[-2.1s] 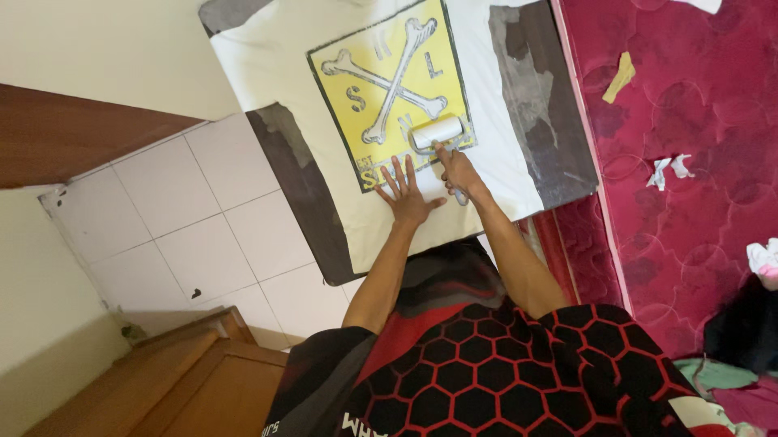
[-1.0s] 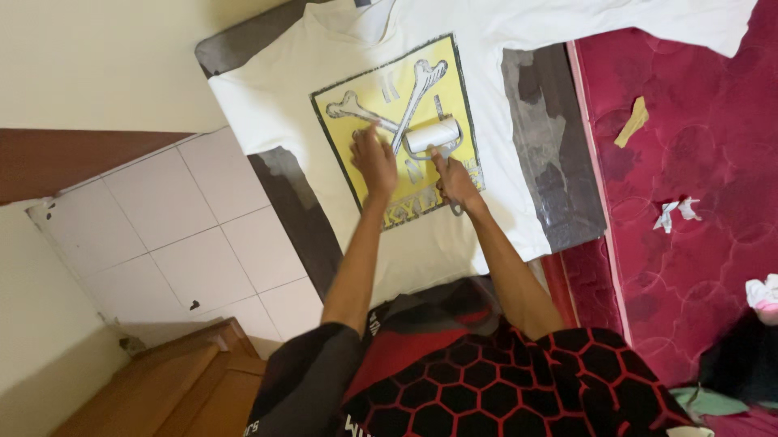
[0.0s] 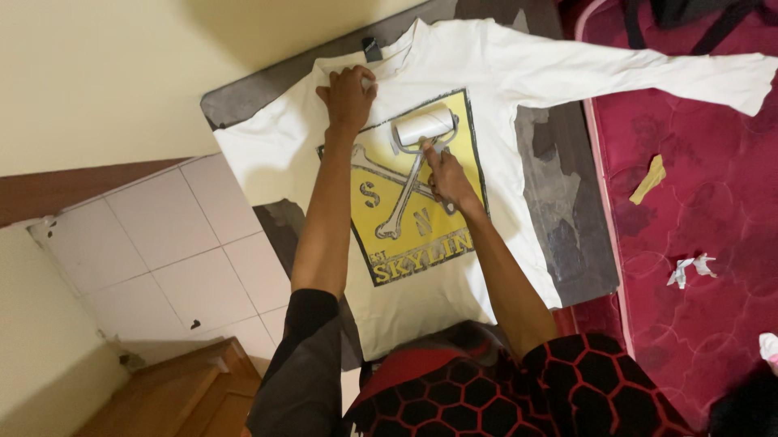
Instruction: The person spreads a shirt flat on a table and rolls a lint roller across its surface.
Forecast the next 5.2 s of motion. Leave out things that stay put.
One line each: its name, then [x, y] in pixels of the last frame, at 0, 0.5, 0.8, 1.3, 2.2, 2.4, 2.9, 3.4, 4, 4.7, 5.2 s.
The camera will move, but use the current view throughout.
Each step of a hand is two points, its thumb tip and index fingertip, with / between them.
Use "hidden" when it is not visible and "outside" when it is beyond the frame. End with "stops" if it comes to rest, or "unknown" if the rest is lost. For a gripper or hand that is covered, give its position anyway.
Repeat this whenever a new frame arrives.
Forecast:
lint roller with gray handle: [427, 134] [415, 106] [410, 93] [407, 85] [398, 43] [397, 47] [402, 31] [423, 32] [500, 140] [552, 265] [551, 286]
left hand: [376, 87]/[372, 77] [366, 83]/[363, 47] [376, 58]/[378, 42] [368, 50]/[363, 41] [364, 85]/[358, 55] [364, 85]/[357, 53] [363, 85]/[356, 53] [363, 84]/[355, 53] [368, 85]/[352, 56] [359, 213]/[363, 197] [407, 322]/[388, 294]
right hand: [424, 142]/[428, 170] [414, 115]/[417, 144] [408, 103]/[414, 133] [406, 94]/[413, 127] [400, 52]/[402, 86] [398, 56]/[401, 90] [415, 38]/[410, 73] [443, 42]/[425, 75] [504, 158]/[486, 180] [551, 282]/[537, 292] [543, 299]/[541, 302]

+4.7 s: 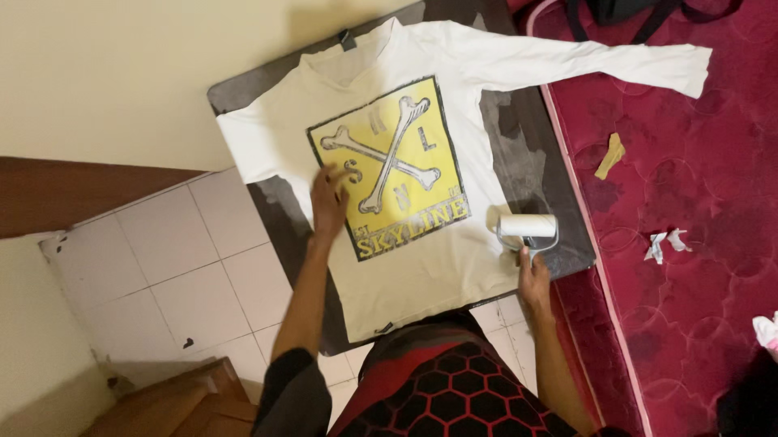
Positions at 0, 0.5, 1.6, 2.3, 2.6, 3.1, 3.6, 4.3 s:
lint roller with gray handle: [526, 234] [530, 259] [441, 319] [436, 324] [444, 330] [539, 276] [550, 273] [441, 326]
left hand: [344, 191]/[347, 176] [393, 305]/[372, 274] [414, 315]/[368, 274] stops
right hand: [527, 249]/[516, 264] [522, 270]/[523, 280] [438, 328]/[445, 343] [434, 334]/[443, 351] [442, 340]/[449, 357] [492, 277]/[509, 275] [503, 281]/[524, 282] [448, 336]/[447, 349]

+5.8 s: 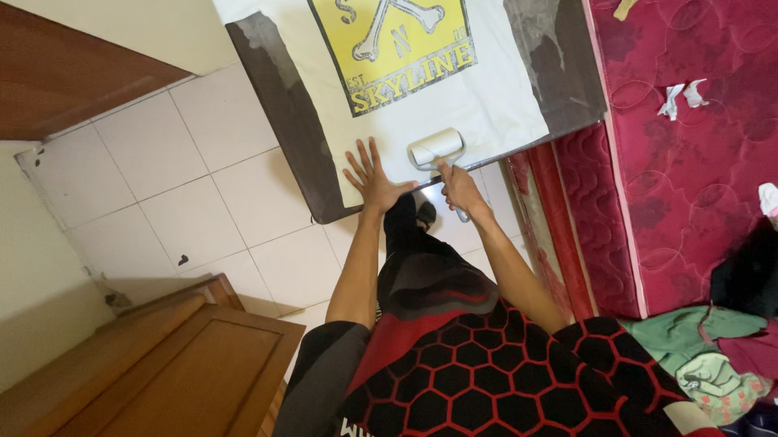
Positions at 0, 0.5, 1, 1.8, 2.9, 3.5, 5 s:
lint roller with gray handle: [438, 155] [433, 135] [432, 133] [428, 126] [408, 80] [403, 54] outside
left hand: [420, 189]/[369, 139] [421, 191]/[371, 141] [413, 168]/[370, 137] [426, 154]/[372, 119] [414, 127]/[369, 96] [413, 110]/[364, 65] outside
right hand: [439, 160]/[444, 183] [435, 141]/[438, 161] [433, 137]/[437, 160] [431, 131]/[434, 154] [408, 82]/[411, 108] [402, 55]/[406, 79] outside/[381, 11]

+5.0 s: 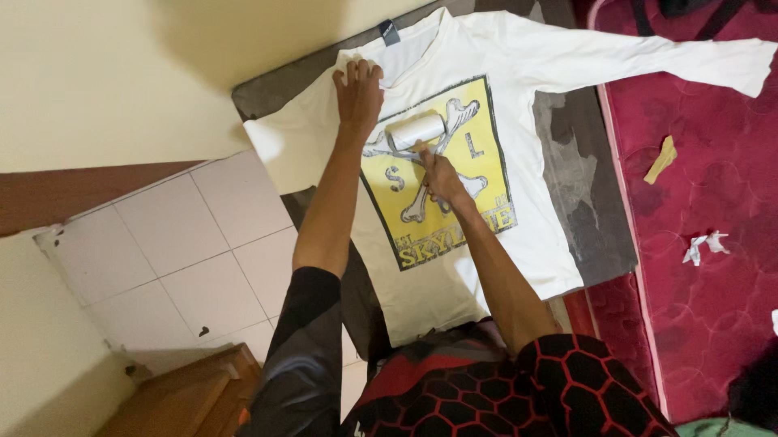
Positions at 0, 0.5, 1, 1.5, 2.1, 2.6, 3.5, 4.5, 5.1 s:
lint roller with gray handle: [418, 137] [417, 124] [407, 99] [404, 92] [397, 61] [462, 40] [545, 269] [486, 320] [529, 307]
left hand: [382, 91]/[380, 76] [380, 88]/[383, 69] [369, 124]/[347, 74] [375, 137]/[343, 75] [374, 142]/[341, 74] [374, 139]/[343, 70] [405, 264]/[387, 234] [419, 322]/[400, 291] [426, 324]/[411, 296]
right hand: [422, 146]/[423, 167] [419, 129]/[422, 157] [411, 105]/[411, 134] [409, 96]/[409, 130] [404, 62]/[404, 95] [485, 49]/[469, 82] [533, 287]/[552, 268] [483, 342]/[486, 323] [511, 322]/[507, 319]

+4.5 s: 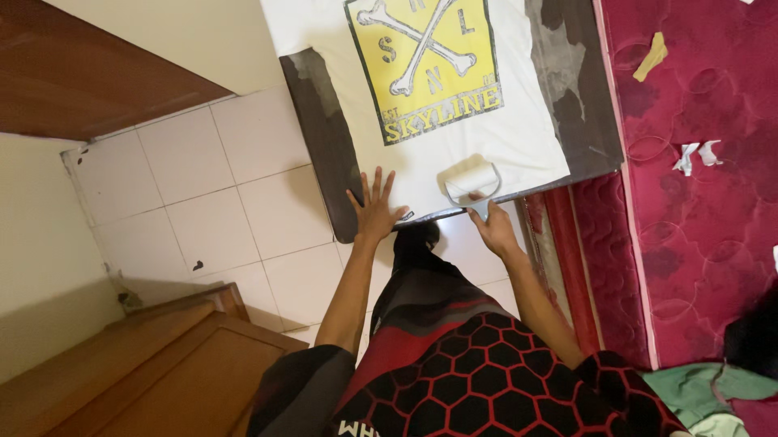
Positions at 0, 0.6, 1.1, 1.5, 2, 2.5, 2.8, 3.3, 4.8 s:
lint roller with gray handle: [473, 189] [514, 168] [434, 208] [434, 206] [429, 196] [424, 174] [422, 166] [422, 166] [422, 112]
left hand: [408, 209]/[391, 173] [414, 212]/[402, 180] [412, 217]/[388, 173] [414, 218]/[387, 173] [414, 218]/[386, 174] [417, 220]/[384, 175] [419, 218]/[385, 173] [414, 192]/[381, 145] [410, 152]/[387, 101]
right hand: [469, 210]/[473, 196] [496, 184]/[493, 189] [438, 213]/[438, 234] [437, 210]/[435, 233] [433, 199]/[432, 223] [424, 181]/[425, 201] [425, 171]/[424, 196] [425, 169]/[423, 195] [425, 111]/[424, 140]

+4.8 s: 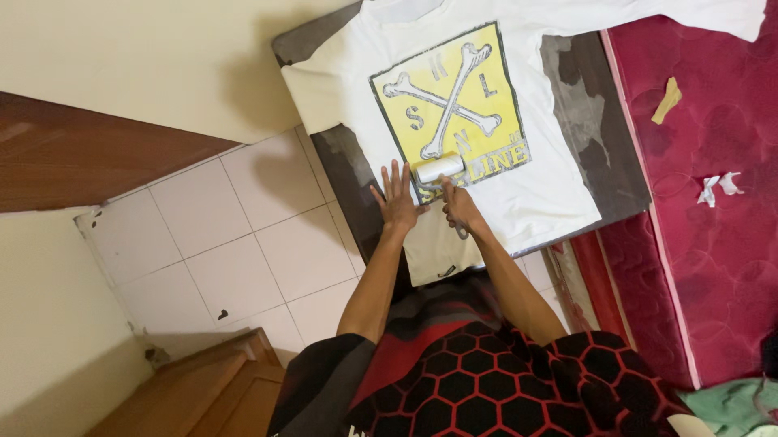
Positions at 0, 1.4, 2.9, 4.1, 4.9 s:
lint roller with gray handle: [441, 176] [416, 79] outside [437, 62] [454, 77]
left hand: [430, 210]/[404, 164] [383, 119]/[366, 97] [379, 115]/[363, 93] [342, 37]/[335, 35] [331, 117]/[313, 93]
right hand: [445, 177]/[445, 202] [420, 81]/[423, 116] outside/[415, 18] [443, 73]/[431, 99] [463, 85]/[450, 111]

